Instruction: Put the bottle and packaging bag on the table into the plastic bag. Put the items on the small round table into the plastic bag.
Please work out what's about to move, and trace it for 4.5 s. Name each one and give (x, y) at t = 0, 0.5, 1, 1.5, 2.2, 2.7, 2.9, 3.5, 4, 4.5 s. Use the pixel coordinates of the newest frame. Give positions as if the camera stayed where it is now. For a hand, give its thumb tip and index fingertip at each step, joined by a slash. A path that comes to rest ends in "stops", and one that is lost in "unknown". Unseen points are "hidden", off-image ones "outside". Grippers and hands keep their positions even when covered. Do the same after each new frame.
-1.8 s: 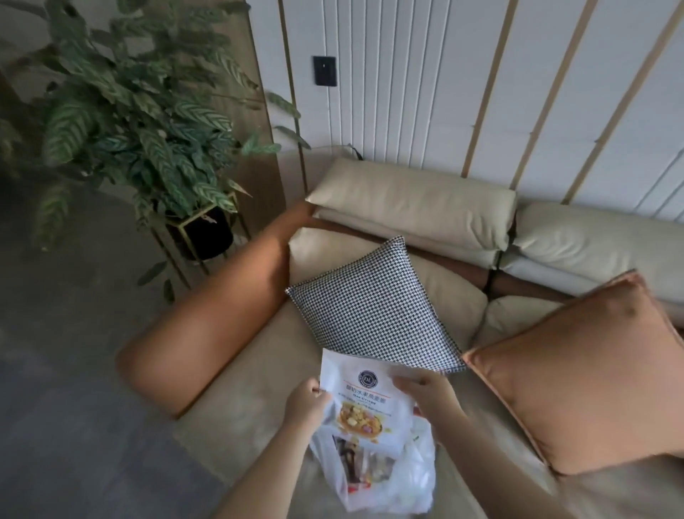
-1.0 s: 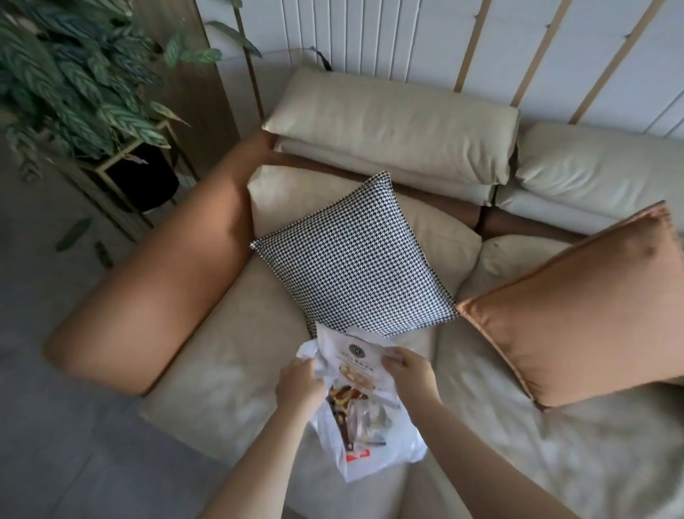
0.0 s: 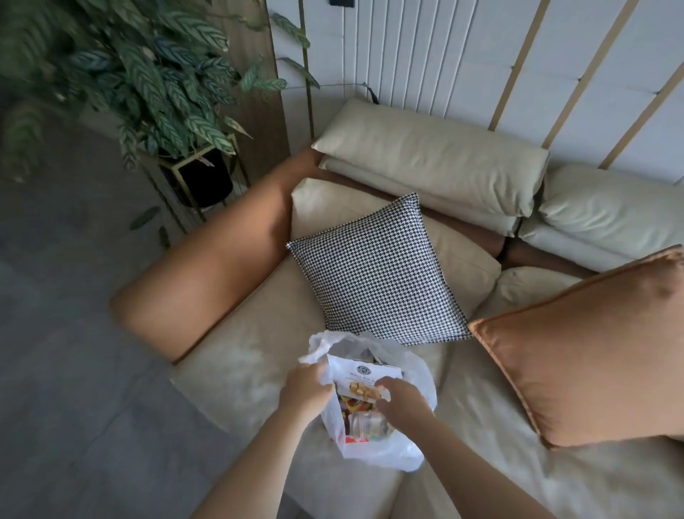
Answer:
white printed food pouch: (360, 392) (365, 376) stops
left hand: (325, 380)/(325, 367) outside outside unknown
right hand: (381, 397)/(373, 383) outside/(340, 514) outside unknown

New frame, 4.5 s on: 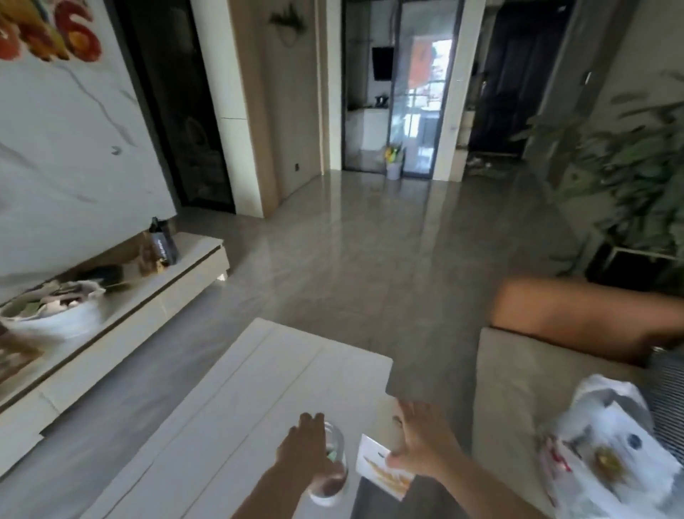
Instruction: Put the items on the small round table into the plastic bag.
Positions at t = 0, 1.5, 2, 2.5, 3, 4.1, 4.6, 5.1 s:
white plastic bag with red logo: (604, 455) (608, 449) (619, 463) (616, 457) (632, 450) (619, 441) (642, 439) (641, 439)
clear plastic jar: (328, 465) (555, 398) (563, 406) (562, 398) (575, 389) (677, 447) (634, 441) (622, 451)
small white cardboard box: (387, 449) (631, 427) (625, 438) (626, 434) (612, 428) (597, 418) stops
left hand: (349, 460)/(322, 411) (578, 391)/(618, 372) (593, 396)/(615, 389) (586, 388)/(612, 390) (598, 376)/(643, 378) (638, 383)/(639, 384) (658, 380)/(657, 385) (649, 385)/(649, 392)
right hand: (388, 455)/(394, 396) (626, 404)/(682, 403) (625, 418)/(668, 415) (627, 414)/(674, 416) (607, 407)/(650, 419) (657, 420)/outside (627, 435)/(674, 427) (627, 454)/(638, 437)

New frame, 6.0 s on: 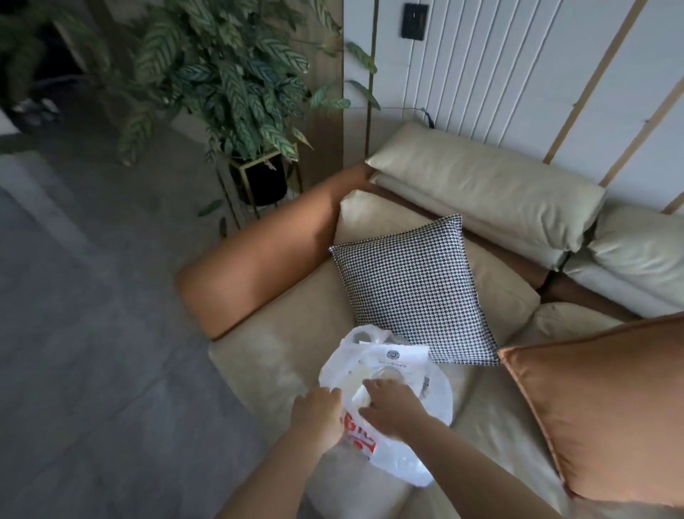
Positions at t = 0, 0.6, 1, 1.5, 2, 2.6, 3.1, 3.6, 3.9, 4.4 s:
left hand: (335, 405)/(334, 392) outside outside outside unknown
right hand: (361, 402)/(366, 380) outside outside outside unknown

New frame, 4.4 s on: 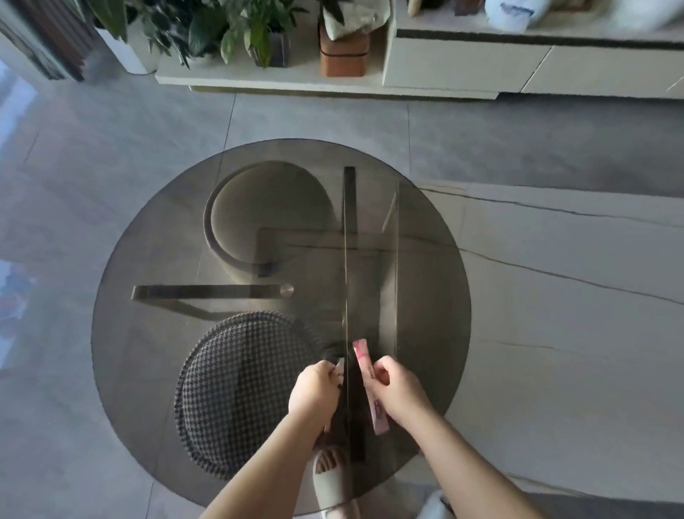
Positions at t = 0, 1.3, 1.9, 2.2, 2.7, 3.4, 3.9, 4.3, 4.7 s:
long pink stick sachet: (371, 386) outside hidden hidden hidden hidden hidden hidden hidden

